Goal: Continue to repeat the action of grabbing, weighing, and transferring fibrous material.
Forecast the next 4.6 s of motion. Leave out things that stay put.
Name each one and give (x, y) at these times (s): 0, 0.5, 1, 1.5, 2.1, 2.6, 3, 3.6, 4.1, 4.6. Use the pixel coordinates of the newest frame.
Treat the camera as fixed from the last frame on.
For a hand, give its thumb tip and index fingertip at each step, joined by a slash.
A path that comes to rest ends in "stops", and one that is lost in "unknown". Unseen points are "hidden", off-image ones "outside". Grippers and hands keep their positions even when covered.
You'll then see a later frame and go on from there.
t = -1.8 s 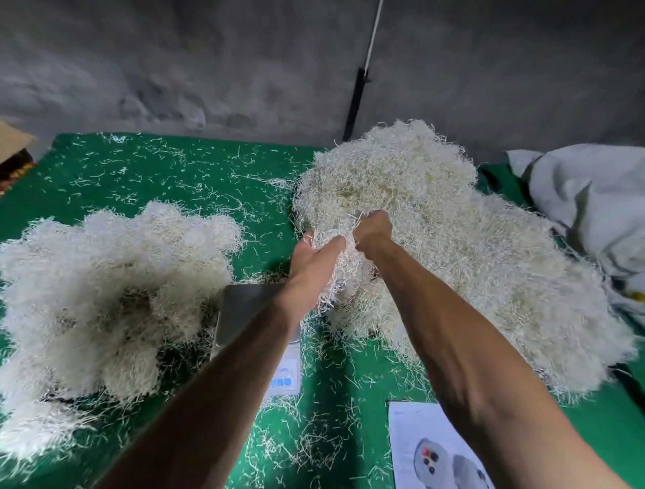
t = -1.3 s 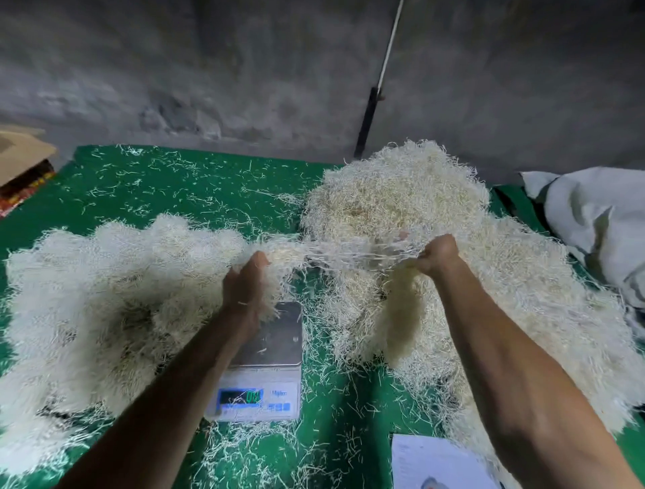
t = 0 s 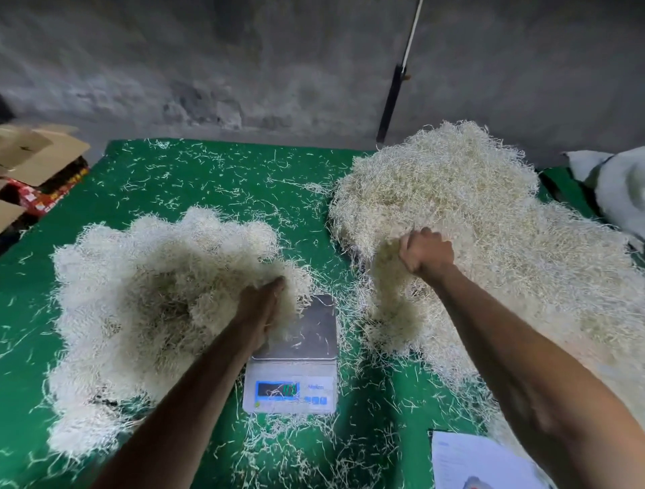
first bunch of white shredded fiber: (285, 292) (290, 305) (292, 326) (292, 326) (292, 326) (290, 307) (268, 304) (193, 300) (240, 295) (189, 335)
left hand: (283, 283)/(278, 296) (283, 308)/(280, 306) (249, 322)/(238, 320) (163, 401)/(213, 390) (217, 316)/(230, 309) (281, 304)/(296, 313) (279, 298)/(286, 294) (181, 295)/(221, 295) (210, 286)/(253, 294) (169, 390)/(227, 380)
right hand: (401, 241)/(412, 248) (286, 309)/(302, 296) (331, 322)/(344, 306) (358, 372)/(356, 365) (348, 310)/(335, 309) (292, 305)/(290, 300) (240, 297)/(246, 297) (157, 325)/(157, 302) (189, 303)/(195, 273) (155, 314)/(168, 319)

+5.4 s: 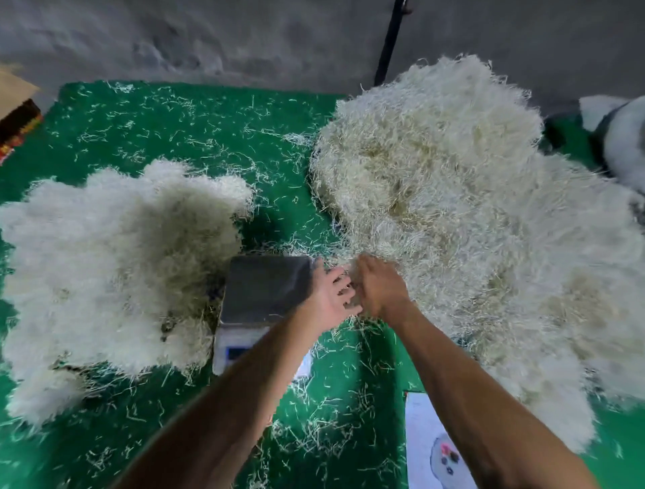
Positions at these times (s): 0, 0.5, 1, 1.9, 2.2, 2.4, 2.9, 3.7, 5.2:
second bunch of white shredded fiber: hidden (359, 266) (362, 248) (455, 2) outside outside outside (351, 12) (249, 211)
left hand: (319, 256)/(346, 270) (358, 263)/(357, 265) (348, 240)/(347, 228) outside outside outside outside (344, 9)/(319, 51) (237, 217)/(249, 229)
right hand: (355, 289)/(358, 263) (386, 260)/(377, 258) (358, 283)/(379, 241) (484, 185)/(506, 167) (454, 164)/(514, 119) (417, 127)/(456, 139) (500, 58)/outside (467, 181)/(453, 189) (292, 148)/(282, 171)

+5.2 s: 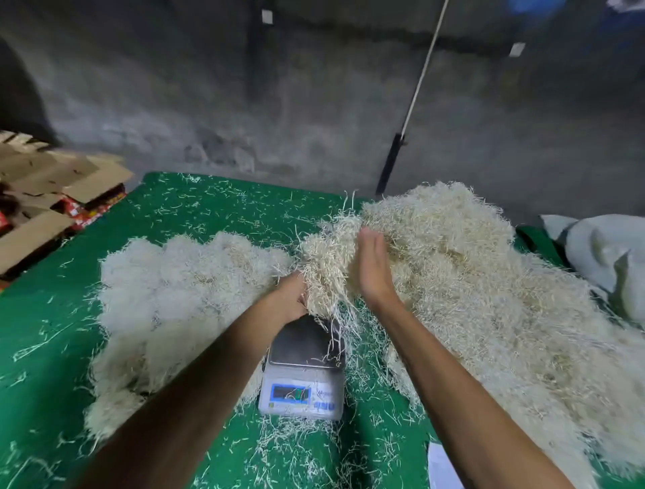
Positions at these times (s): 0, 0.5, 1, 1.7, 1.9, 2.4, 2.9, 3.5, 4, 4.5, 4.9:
second bunch of white shredded fiber: (329, 267) (312, 328) (306, 333) (306, 333) (306, 333) (306, 333) (319, 293) (361, 309) (362, 270) (362, 243) (332, 235)
left hand: (313, 273)/(317, 283) (297, 313)/(275, 320) (268, 320)/(261, 324) (231, 361)/(254, 365) (234, 363)/(259, 365) (266, 334)/(267, 338) (329, 269)/(300, 275) (367, 288)/(335, 290) (382, 256)/(343, 251) (358, 215)/(322, 214) (346, 208)/(308, 201)
right hand: (366, 232)/(354, 244) (337, 314)/(346, 312) (350, 331)/(347, 335) (352, 354)/(354, 347) (350, 357)/(355, 347) (348, 329)/(349, 321) (334, 267)/(328, 279) (381, 282)/(385, 284) (379, 258)/(378, 260) (392, 183)/(385, 192) (337, 190)/(365, 201)

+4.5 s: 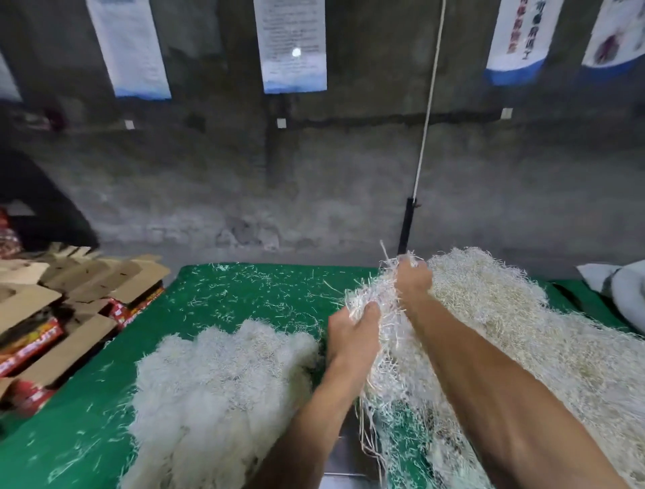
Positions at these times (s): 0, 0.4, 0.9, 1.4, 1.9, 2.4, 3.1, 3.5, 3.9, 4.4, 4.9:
second bunch of white shredded fiber: (381, 328) (350, 322) (337, 347) (335, 342) (335, 393) (342, 436) (331, 449) (331, 449) (331, 449) (338, 444) (361, 465)
third bunch of white shredded fiber: hidden hidden hidden (394, 359) (416, 424) (432, 470) outside outside outside outside outside
left hand: (370, 306)/(338, 304) (360, 297)/(324, 290) (329, 316)/(309, 320) (308, 327)/(309, 327) (319, 375)/(313, 381) (340, 440)/(328, 423) (322, 488)/(333, 488) outside outside (340, 426)/(318, 429) (368, 435)/(359, 448)
right hand: (402, 262)/(398, 270) (349, 279)/(379, 282) (424, 281)/(422, 294) (366, 364)/(383, 369) (430, 390)/(427, 416) outside/(424, 485) outside outside outside (355, 431)/(351, 448) (366, 425)/(365, 436)

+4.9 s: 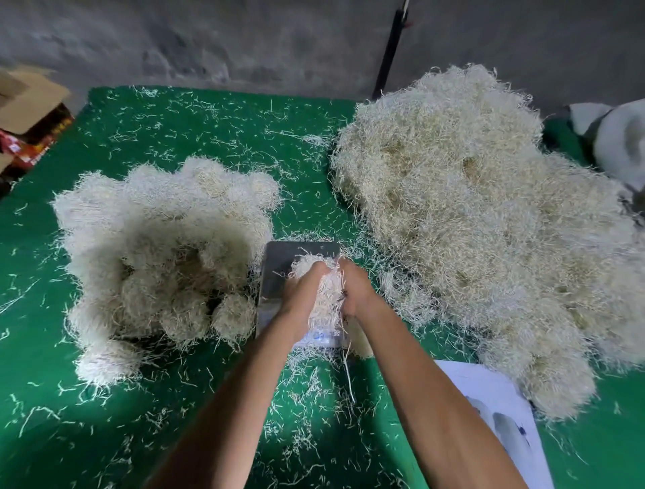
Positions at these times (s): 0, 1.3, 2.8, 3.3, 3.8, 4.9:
second bunch of white shredded fiber: (322, 292) (322, 281) (323, 282) (259, 313) (204, 294) (160, 362)
third bunch of white shredded fiber: (358, 341) (358, 332) (358, 358) stops
left hand: (331, 268)/(321, 279) (291, 288)/(278, 274) (285, 362)/(279, 354) (239, 294)/(256, 292) (196, 286)/(206, 272) (238, 346)/(280, 346)
right hand: (330, 260)/(328, 269) (344, 337)/(355, 326) (345, 295)/(360, 307) (245, 299)/(244, 293) (195, 299)/(189, 287) (262, 294)/(263, 310)

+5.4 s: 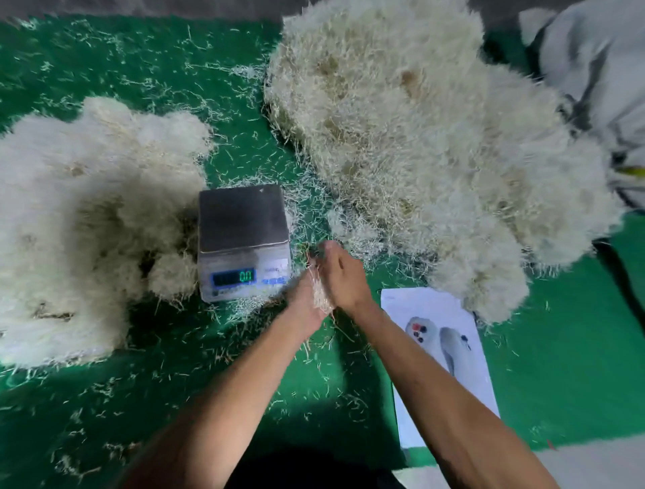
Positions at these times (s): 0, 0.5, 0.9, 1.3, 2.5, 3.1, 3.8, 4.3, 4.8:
third bunch of white shredded fiber: (321, 287) (331, 249) (344, 245) (348, 250) (385, 210) (362, 178) (348, 191) (328, 194) (250, 198)
left hand: (316, 276)/(327, 276) (317, 241)/(321, 249) (325, 228)/(334, 238) (341, 251)/(336, 250) (384, 207)/(364, 206) (349, 174)/(343, 166) (349, 187)/(338, 189) (333, 169)/(295, 173) (232, 178)/(247, 192)
right hand: (324, 247)/(317, 265) (338, 222)/(334, 233) (345, 231)/(347, 247) (371, 246)/(373, 251) (400, 208)/(393, 181) (373, 170)/(365, 167) (363, 216)/(359, 191) (359, 196)/(361, 191) (363, 186)/(371, 177)

